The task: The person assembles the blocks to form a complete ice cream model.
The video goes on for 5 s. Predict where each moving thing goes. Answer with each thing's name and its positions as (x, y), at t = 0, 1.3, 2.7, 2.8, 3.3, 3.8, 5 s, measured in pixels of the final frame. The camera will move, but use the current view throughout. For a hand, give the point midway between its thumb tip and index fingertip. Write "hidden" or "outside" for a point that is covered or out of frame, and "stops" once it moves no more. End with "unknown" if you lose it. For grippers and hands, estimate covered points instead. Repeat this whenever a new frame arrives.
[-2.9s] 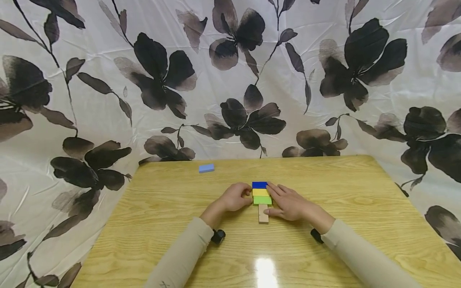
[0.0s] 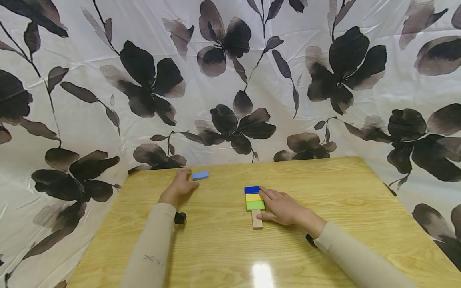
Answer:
light blue rectangular block: (200, 175) (200, 175) (201, 177) (201, 177) (203, 172) (208, 170) (229, 179)
left hand: (190, 175) (190, 177) (191, 180) (191, 179) (191, 175) (197, 175) (217, 181)

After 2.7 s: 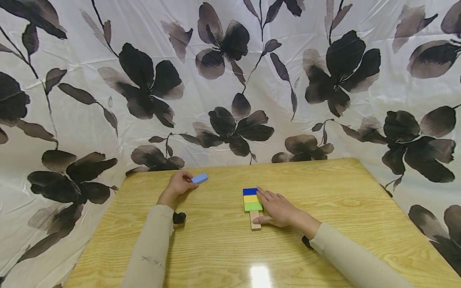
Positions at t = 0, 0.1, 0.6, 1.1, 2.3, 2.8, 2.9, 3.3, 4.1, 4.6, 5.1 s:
light blue rectangular block: (200, 178) (199, 179) (200, 174) (206, 173) (227, 179) (234, 182) (235, 182) (241, 183) (246, 185) stops
left hand: (189, 181) (189, 181) (189, 177) (195, 176) (215, 182) (223, 184) (224, 184) (229, 184) (234, 186) stops

